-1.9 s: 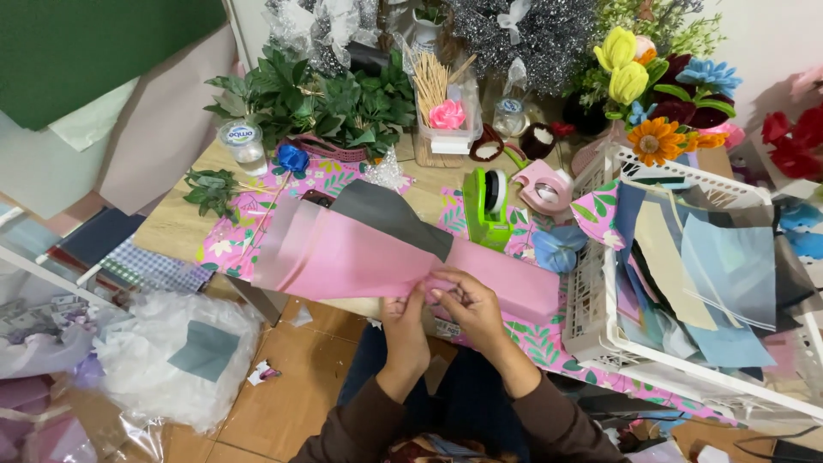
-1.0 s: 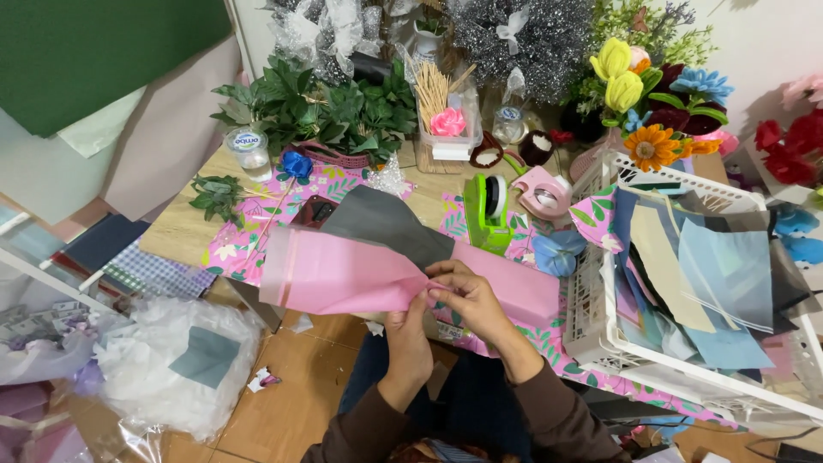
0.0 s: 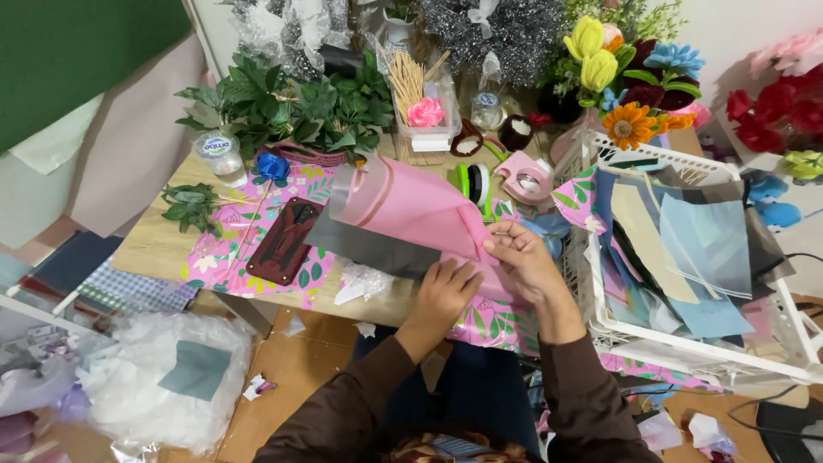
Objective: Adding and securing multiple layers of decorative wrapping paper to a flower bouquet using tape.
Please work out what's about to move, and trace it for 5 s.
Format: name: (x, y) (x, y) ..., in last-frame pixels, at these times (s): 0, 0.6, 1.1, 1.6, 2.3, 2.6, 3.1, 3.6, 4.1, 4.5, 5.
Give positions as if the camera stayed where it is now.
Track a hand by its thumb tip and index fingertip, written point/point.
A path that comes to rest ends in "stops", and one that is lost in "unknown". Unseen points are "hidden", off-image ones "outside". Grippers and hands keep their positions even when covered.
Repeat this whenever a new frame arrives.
pink wrapping sheet with translucent border: (411, 206) (366, 285) (357, 275) stops
grey and pink bouquet wrap: (435, 264) (447, 249) (450, 250) (450, 254) (445, 249) (447, 254) (446, 258) (450, 260) (453, 259) stops
green tape dispenser: (475, 188) (475, 188) (475, 188) (470, 194) (422, 190) (421, 189) (421, 194) (425, 197) (431, 194) stops
left hand: (477, 279)/(484, 275) (451, 279)/(460, 278) (429, 270)/(431, 270) (426, 268)/(427, 274) (429, 262)/(426, 279) (430, 267)/(428, 281) (431, 262)/(429, 277) (436, 266)/(434, 280) (435, 269)/(434, 282) (435, 271)/(434, 283) (430, 274)/(430, 285)
right hand: (484, 243)/(485, 227) (452, 274)/(436, 257) (435, 273)/(434, 261) (488, 231)/(492, 212) (439, 229)/(440, 211) (440, 211)/(440, 211) (439, 207)/(440, 209) (442, 208)/(445, 214) (447, 205)/(450, 211) (451, 266)/(453, 274) (449, 274)/(450, 281)

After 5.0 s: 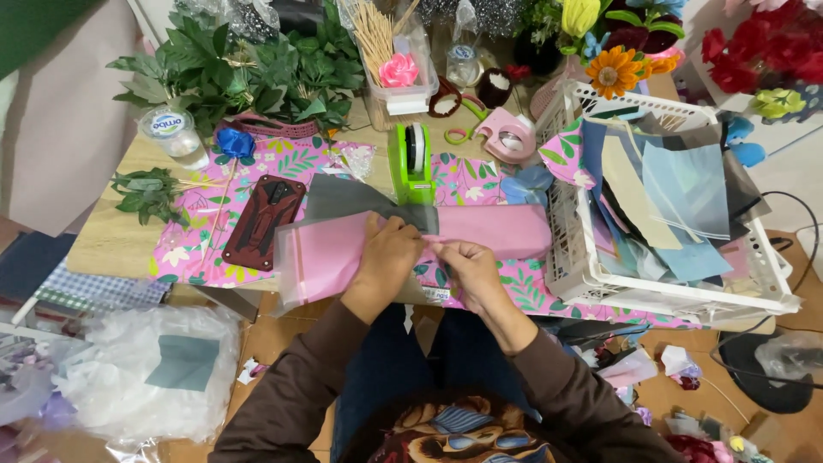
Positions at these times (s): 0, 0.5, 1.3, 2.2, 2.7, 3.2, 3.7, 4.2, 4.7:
pink wrapping sheet with translucent border: (345, 255) (344, 252) (346, 252) (347, 245) (348, 244) (342, 218) (340, 219) (342, 239) (345, 245)
left hand: (416, 247)/(417, 259) (414, 246)/(417, 252) (411, 258)/(416, 247) (411, 244)/(417, 249) (414, 245)/(419, 247) (417, 251)/(429, 228) (416, 251)/(429, 228) (423, 256)/(429, 234) (423, 244)/(429, 239)
right hand: (436, 246)/(437, 253) (433, 269)/(434, 272) (434, 268)/(434, 273) (437, 271)/(437, 277) (437, 267)/(441, 279) (440, 247)/(443, 262) (437, 246)/(444, 258) (450, 208)/(457, 208) (424, 195)/(431, 205)

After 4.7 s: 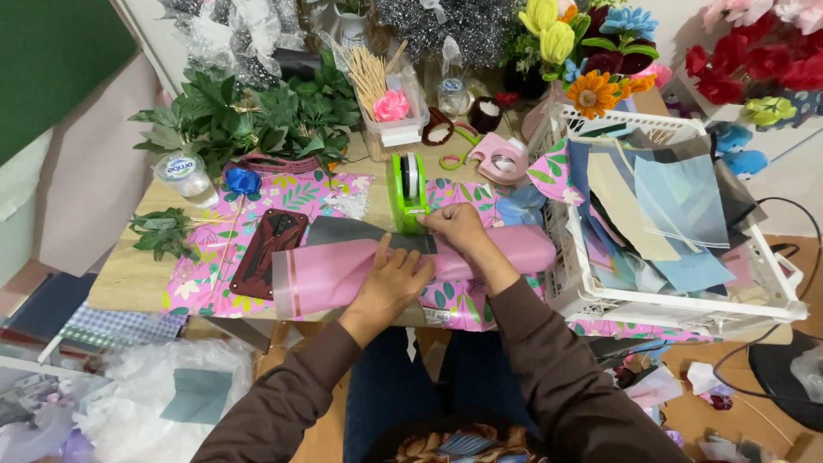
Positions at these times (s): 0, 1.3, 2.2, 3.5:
pink wrapping sheet with translucent border: (343, 273) (351, 293) stops
left hand: (419, 268)/(424, 263) (422, 287)/(432, 278) (422, 288)/(431, 276) (416, 278)/(422, 271)
right hand: (421, 221)/(428, 230) (427, 231)/(426, 226) (443, 251)/(422, 239) (431, 292)/(424, 259)

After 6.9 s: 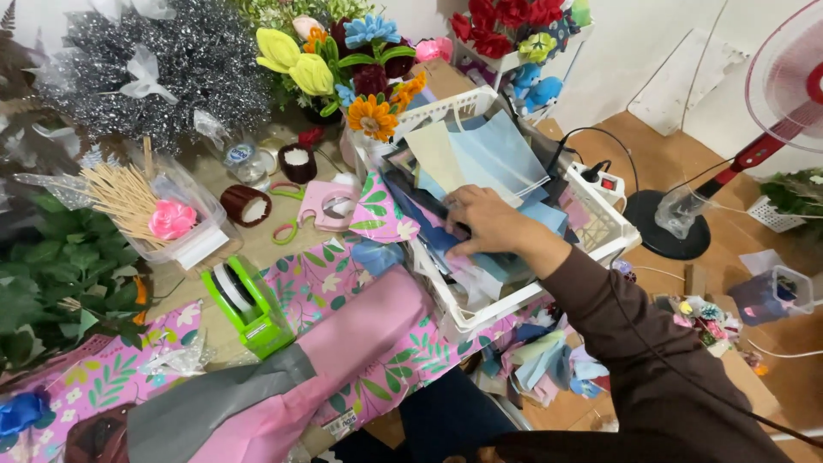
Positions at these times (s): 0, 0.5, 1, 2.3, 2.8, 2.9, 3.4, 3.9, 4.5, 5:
stack of assorted paper sheets: (478, 186) (473, 190) (475, 187) (497, 182) (480, 178) (479, 174) (477, 185) (493, 159) (516, 186) (494, 175)
right hand: (450, 253)/(453, 231) (459, 223)/(454, 227) (478, 201)/(484, 196) (457, 277)/(447, 226) (501, 174)/(513, 185) (508, 167)/(516, 180) (519, 163)/(511, 176) (557, 140)/(556, 132) (487, 201)/(512, 122) (500, 175)/(486, 136)

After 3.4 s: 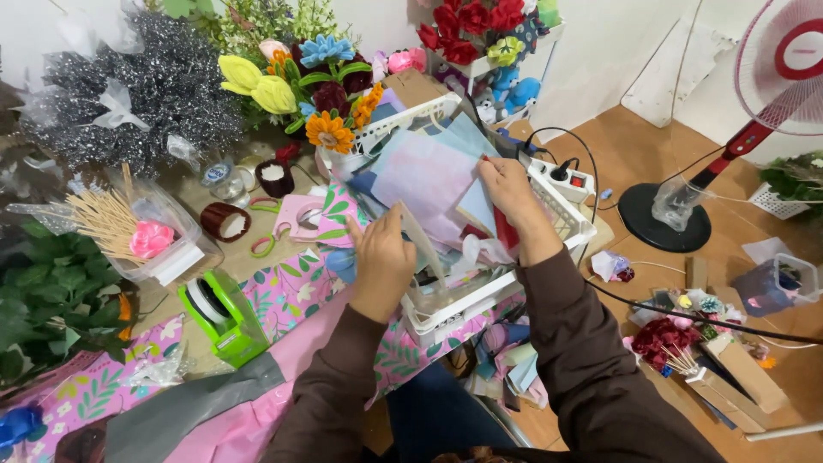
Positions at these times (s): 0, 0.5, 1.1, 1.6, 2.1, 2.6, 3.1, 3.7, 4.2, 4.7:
stack of assorted paper sheets: (433, 186) (445, 161) (455, 185) (445, 177) (444, 180) (455, 187) (448, 185) (432, 180) (434, 178) (444, 184)
left hand: (398, 243)/(399, 208) (400, 261)/(415, 257) (430, 143)/(422, 142) (423, 239)/(406, 227) (393, 212)/(398, 203) (489, 247)/(493, 215) (491, 263)/(481, 227) (482, 269)/(483, 250) (495, 264)/(496, 252) (410, 235)/(406, 246)
right hand: (486, 163)/(479, 176) (514, 139)/(513, 131) (440, 201)/(459, 125) (460, 176)/(441, 140) (428, 242)/(417, 195) (535, 192)/(549, 166) (541, 195)/(530, 158) (536, 160)/(530, 152) (547, 127)/(539, 111) (423, 225)/(414, 180)

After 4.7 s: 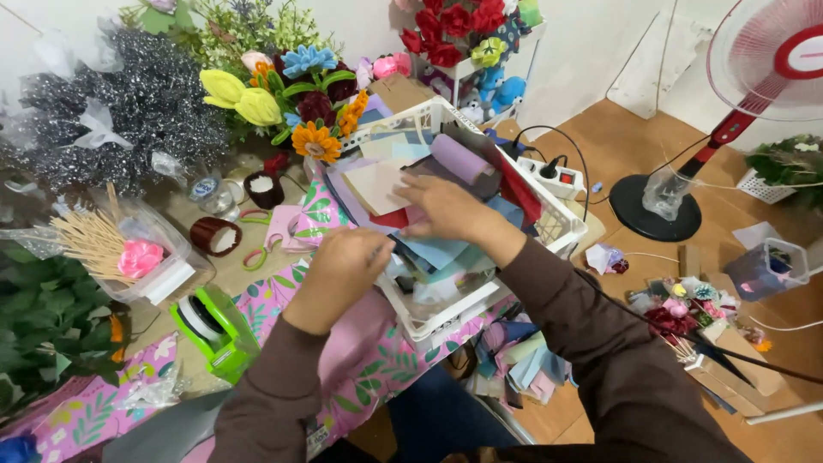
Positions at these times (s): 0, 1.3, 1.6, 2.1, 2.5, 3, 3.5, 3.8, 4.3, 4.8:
stack of assorted paper sheets: (424, 193) (422, 182) (419, 183) (426, 189) (423, 170) (425, 171) (429, 223) (432, 218) (408, 220) (381, 276)
black wrapping sheet: hidden (403, 199) (403, 199) (403, 199) (403, 199) (436, 223) (428, 130) (346, 153) outside outside
left hand: (391, 247)/(389, 257) (380, 244)/(372, 243) (381, 247)/(372, 242) (379, 237)/(393, 199) (420, 236)/(428, 223) (403, 202)/(399, 210) (336, 92)/(339, 92) (242, 102)/(253, 102) (28, 329)/(10, 318) (74, 430)/(31, 419)
right hand: (405, 235)/(395, 190) (474, 159)/(468, 152) (469, 164)/(456, 157) (426, 224)/(416, 183) (469, 167)/(476, 153) (466, 165)/(475, 148) (458, 164)/(452, 157) (437, 190)/(434, 146) (393, 271)/(372, 232) (281, 449)/(229, 358)

